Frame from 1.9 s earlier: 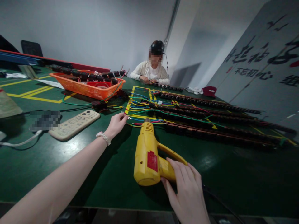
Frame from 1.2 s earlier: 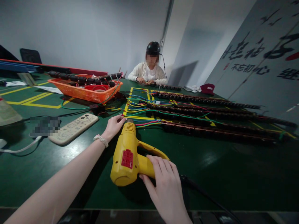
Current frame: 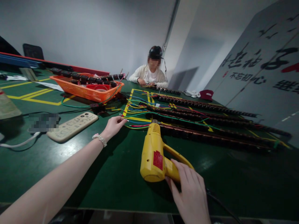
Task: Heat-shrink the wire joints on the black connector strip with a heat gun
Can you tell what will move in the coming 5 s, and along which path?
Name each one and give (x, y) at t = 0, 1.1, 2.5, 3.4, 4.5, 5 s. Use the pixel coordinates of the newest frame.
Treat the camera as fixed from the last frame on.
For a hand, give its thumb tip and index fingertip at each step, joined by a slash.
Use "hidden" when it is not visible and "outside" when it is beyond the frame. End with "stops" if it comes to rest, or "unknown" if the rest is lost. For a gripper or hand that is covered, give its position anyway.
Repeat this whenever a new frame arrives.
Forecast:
yellow heat gun: (154, 156) (125, 157) (134, 158) (137, 155) (138, 155) (123, 154)
coloured wire leads of the black connector strip: (138, 126) (141, 126) (145, 126) (135, 124) (136, 125) (141, 126)
right hand: (168, 176)/(172, 161) (142, 175)/(146, 159) (150, 177)/(154, 163) (151, 173)/(155, 157) (151, 174)/(157, 162) (138, 171)/(142, 158)

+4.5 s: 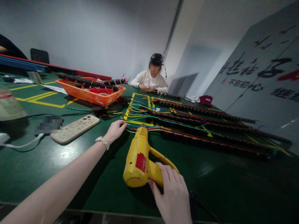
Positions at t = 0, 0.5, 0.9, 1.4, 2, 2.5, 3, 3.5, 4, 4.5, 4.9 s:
yellow heat gun: (138, 159) (124, 157) (122, 156) (126, 157) (152, 159) (147, 160) (129, 156) (122, 155) (141, 158) (150, 159) (141, 160)
coloured wire leads of the black connector strip: (136, 128) (142, 130) (140, 130) (141, 130) (138, 129) (138, 129) (143, 129) (140, 130) (136, 128) stops
right hand: (151, 179)/(157, 166) (138, 174)/(143, 161) (137, 174)/(141, 160) (140, 175)/(144, 156) (167, 180)/(172, 162) (159, 180)/(165, 164) (143, 176)/(147, 160) (138, 174)/(141, 160) (155, 179)/(159, 161) (162, 181)/(168, 164) (158, 181)/(160, 163)

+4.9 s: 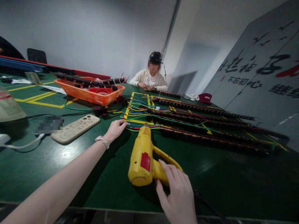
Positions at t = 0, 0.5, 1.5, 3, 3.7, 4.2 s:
yellow heat gun: (142, 158) (128, 158) (156, 160) (172, 190) (163, 188) (149, 190)
coloured wire leads of the black connector strip: (136, 127) (141, 128) (138, 128) (146, 127) (145, 127) (143, 128)
left hand: (127, 123)/(128, 126) (126, 124)/(128, 125) (125, 122)/(126, 120) (139, 131)/(138, 131) (138, 128)/(139, 130) (133, 124)/(132, 133)
right hand: (159, 178)/(160, 161) (147, 177)/(147, 158) (174, 181)/(176, 163) (201, 189)/(195, 185) outside/(175, 181) outside/(160, 183)

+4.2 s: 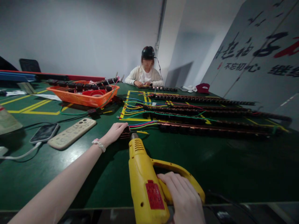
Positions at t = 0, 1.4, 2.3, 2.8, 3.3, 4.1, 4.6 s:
yellow heat gun: (146, 185) (165, 175) (139, 181) (148, 180) (161, 176) (141, 183) (152, 178)
left hand: (129, 123)/(129, 131) (133, 130)/(134, 131) (131, 125)/(131, 132) (131, 131)/(132, 133) stops
right hand: outside/(158, 177) (175, 219)/(178, 170) outside/(152, 173) outside/(160, 174) (172, 220)/(174, 171) outside/(154, 176) outside/(166, 172)

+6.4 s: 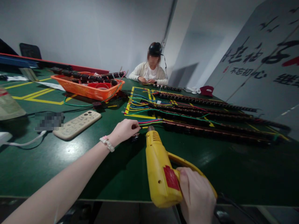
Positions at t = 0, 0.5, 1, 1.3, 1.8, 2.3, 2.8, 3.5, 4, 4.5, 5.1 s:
yellow heat gun: (162, 171) (148, 173) (167, 173) (172, 170) (160, 173) (156, 176) (172, 170) (159, 177) (162, 177) (172, 170) (161, 179)
left hand: (140, 128)/(138, 131) (138, 126)/(135, 129) (139, 130)/(140, 130) (140, 129)/(141, 130) (142, 127)/(142, 130) (140, 132)/(139, 129) (138, 137)/(141, 130) (141, 138)/(143, 129) (140, 138)/(143, 129) (142, 140)/(144, 129) (142, 140)/(136, 137)
right hand: (183, 173)/(177, 173) (172, 174)/(165, 174) (194, 172)/(182, 171) (198, 171)/(187, 170) (183, 175)/(175, 174) (181, 176)/(172, 173) (195, 170)/(187, 171) (183, 178)/(175, 175) (187, 176)/(178, 173) (197, 170)/(188, 170) (187, 180)/(178, 177)

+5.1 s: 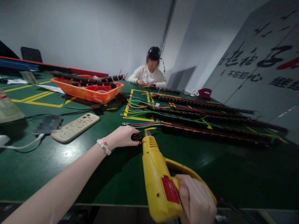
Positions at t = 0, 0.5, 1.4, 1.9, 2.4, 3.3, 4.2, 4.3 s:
yellow heat gun: (159, 182) (159, 182) (169, 172) (161, 183) (163, 182) (171, 181) (173, 179) (175, 175)
right hand: (185, 183)/(176, 180) (186, 184)/(176, 179) (193, 174)/(185, 173) (187, 183)/(177, 180) (189, 181)/(178, 179) (196, 180)/(185, 179) (198, 177)/(187, 178) (199, 174)/(189, 175)

